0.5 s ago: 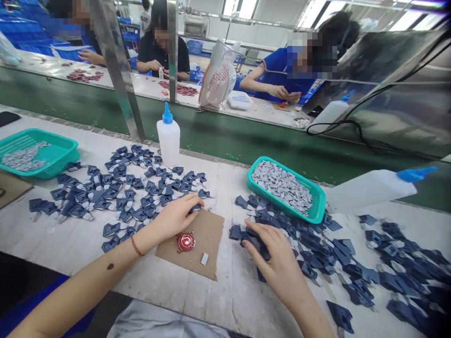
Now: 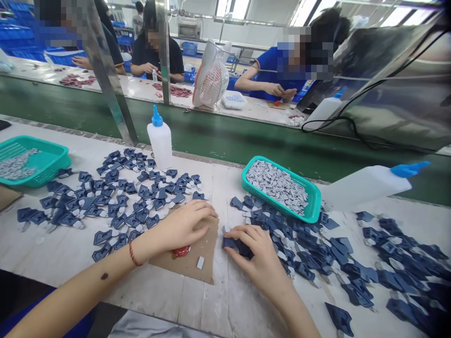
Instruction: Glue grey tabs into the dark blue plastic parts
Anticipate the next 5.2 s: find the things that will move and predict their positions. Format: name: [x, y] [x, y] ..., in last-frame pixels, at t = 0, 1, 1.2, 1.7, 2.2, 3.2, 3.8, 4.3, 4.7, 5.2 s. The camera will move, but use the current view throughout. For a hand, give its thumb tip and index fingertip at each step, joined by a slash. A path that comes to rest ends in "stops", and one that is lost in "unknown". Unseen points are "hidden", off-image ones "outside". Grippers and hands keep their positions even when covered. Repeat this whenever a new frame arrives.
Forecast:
dark blue plastic part: [236, 245] [203, 283] [184, 286] [171, 284] [160, 276] [156, 273] [164, 292] [166, 294] [134, 267] hidden
small grey tab: hidden hidden hidden [264, 188] [180, 243] [176, 267] [180, 292] hidden hidden hidden
left hand: [207, 226]/[218, 219] [208, 290]/[210, 284] [190, 291]/[192, 283] [179, 289]/[184, 280] [170, 278]/[177, 271] [172, 275]/[177, 272] [180, 293]/[187, 282] [185, 296]/[187, 276] [142, 272]/[146, 247] [162, 250]/[172, 247]
right hand: [230, 245]/[225, 239] [271, 191]/[266, 189] [264, 191]/[260, 193] [262, 188]/[264, 189] [184, 243]/[179, 246] [174, 267]/[176, 265] [176, 297]/[184, 291] [185, 293]/[182, 284] [277, 204]/[272, 202] [268, 193]/[267, 196]

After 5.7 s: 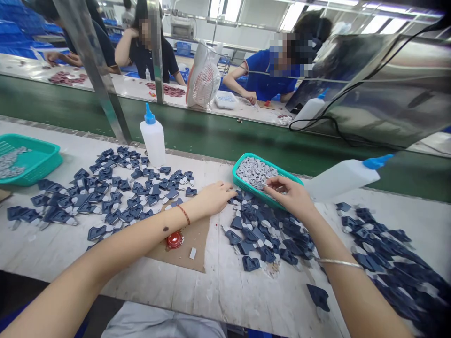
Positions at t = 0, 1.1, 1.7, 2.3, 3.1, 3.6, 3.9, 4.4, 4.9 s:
dark blue plastic part: [233, 199] [171, 260] [160, 264] [155, 279] [156, 277] [166, 274] [161, 282] [171, 281] [180, 287]
small grey tab: hidden [220, 271] [176, 235] [172, 234] [171, 234] [184, 257] [195, 258] [191, 276] [184, 287]
left hand: [229, 195]/[235, 196] [166, 255]/[170, 252] [152, 266]/[153, 257] [150, 268]/[159, 261] [153, 268]/[158, 261] [160, 254]/[167, 257] [153, 257]/[160, 261] [163, 282]/[174, 275] [179, 290]/[181, 282]
right hand: [264, 185]/[266, 187] [224, 277]/[218, 271] [181, 239]/[176, 238] [174, 236]/[171, 240] [172, 234]/[170, 236] [184, 256]/[186, 255] [195, 258]/[197, 254] [191, 280]/[190, 275] [187, 292]/[183, 289]

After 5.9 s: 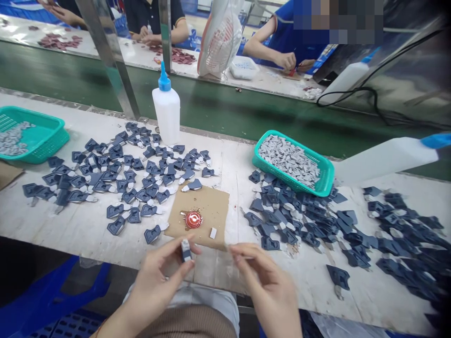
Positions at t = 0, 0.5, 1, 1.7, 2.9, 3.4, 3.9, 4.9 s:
dark blue plastic part: [186, 251] [160, 231] [149, 227] stops
dark blue plastic part: [252, 219] [255, 219] [226, 259] [229, 263] [227, 268] [204, 267] [191, 252] [193, 253]
small grey tab: hidden hidden hidden hidden [246, 233] [195, 216] [192, 217] [191, 219]
left hand: [192, 258]/[194, 237] [160, 236]/[166, 218] [233, 256]/[229, 254] [229, 272]/[236, 264] [230, 279]/[239, 268] [205, 274]/[212, 263] [193, 258]/[198, 248] [194, 259]/[200, 250]
right hand: [237, 254]/[229, 251] [256, 224]/[258, 217] [243, 263]/[238, 251] [291, 153]/[280, 158] [252, 236]/[246, 236] [199, 218]/[193, 217] [198, 218]/[193, 221] [199, 223]/[193, 227]

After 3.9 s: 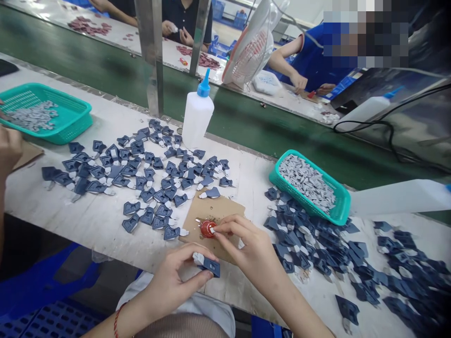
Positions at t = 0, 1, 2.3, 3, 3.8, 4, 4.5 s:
dark blue plastic part: [209, 266] [211, 267] [208, 258] [212, 264] [181, 241] [180, 240] [167, 238]
small grey tab: [213, 229] [212, 231] [216, 260] [219, 270] hidden hidden hidden
left hand: [211, 272]/[217, 262] [212, 273]/[218, 265] [214, 263]/[214, 253] [219, 277]/[220, 252] [184, 247]/[191, 235] [184, 244]/[193, 228] [177, 238]/[176, 223]
right hand: [219, 231]/[214, 233] [221, 237]/[214, 240] [224, 265]/[221, 273] [235, 287]/[220, 276] [316, 242]/[305, 235] [336, 220]/[325, 213] [314, 194]/[319, 192]

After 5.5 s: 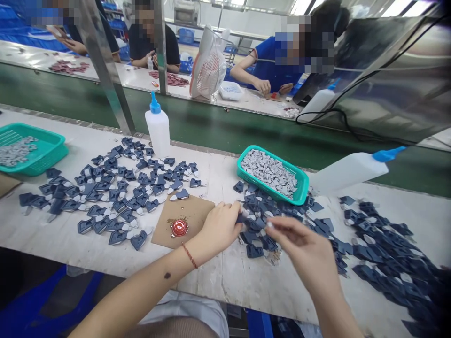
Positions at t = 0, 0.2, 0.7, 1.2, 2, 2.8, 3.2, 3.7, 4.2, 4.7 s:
dark blue plastic part: [242, 220] [235, 223] [195, 269] [170, 269] [159, 260] [165, 247] [178, 249] [182, 260] [183, 260] [154, 248]
small grey tab: [269, 223] [244, 269] [234, 274] [206, 248] [179, 223] [177, 225] [180, 246] hidden hidden hidden
left hand: [240, 223]/[241, 216] [236, 227]/[241, 218] [199, 264]/[193, 259] [167, 252]/[170, 258] [155, 249]/[161, 249] [162, 245]/[163, 242] [176, 252]/[175, 246] [182, 262]/[186, 253] [192, 271]/[194, 246] [160, 252]/[160, 236]
right hand: [266, 226]/[268, 222] [241, 268]/[241, 267] [236, 276]/[230, 269] [208, 247]/[206, 248] [180, 223]/[175, 227] [177, 226]/[177, 229] [179, 247]/[183, 246] [180, 265]/[186, 261] [186, 265]/[190, 265] [263, 218]/[260, 215]

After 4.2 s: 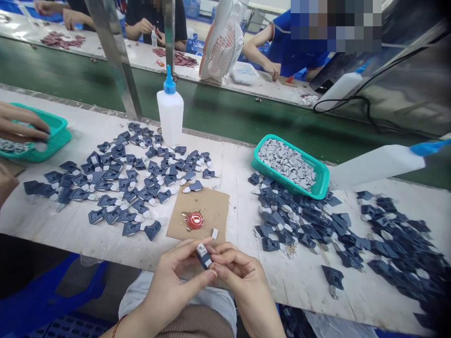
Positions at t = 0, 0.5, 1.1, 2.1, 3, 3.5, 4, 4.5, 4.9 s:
dark blue plastic part: [204, 256] [169, 241] [159, 232] stops
dark blue plastic part: hidden hidden hidden [268, 207] [212, 254] [185, 266] [183, 264] [175, 252] [181, 245]
small grey tab: hidden hidden hidden hidden hidden [213, 214] [209, 218] [191, 217] [194, 220]
left hand: [216, 268]/[216, 242] [177, 246]/[176, 230] [164, 237]/[167, 223] [274, 212]/[278, 210] [211, 260]/[215, 249] [190, 256]/[194, 250] [192, 266]/[193, 253] [176, 246]/[180, 245] [184, 248]/[189, 239]
right hand: [211, 264]/[214, 262] [289, 215]/[283, 211] [295, 174]/[296, 179] [291, 177]/[295, 173] [292, 172]/[295, 167] [218, 215]/[209, 213] [213, 220]/[206, 216] [198, 218]/[189, 219] [198, 219]/[193, 223]

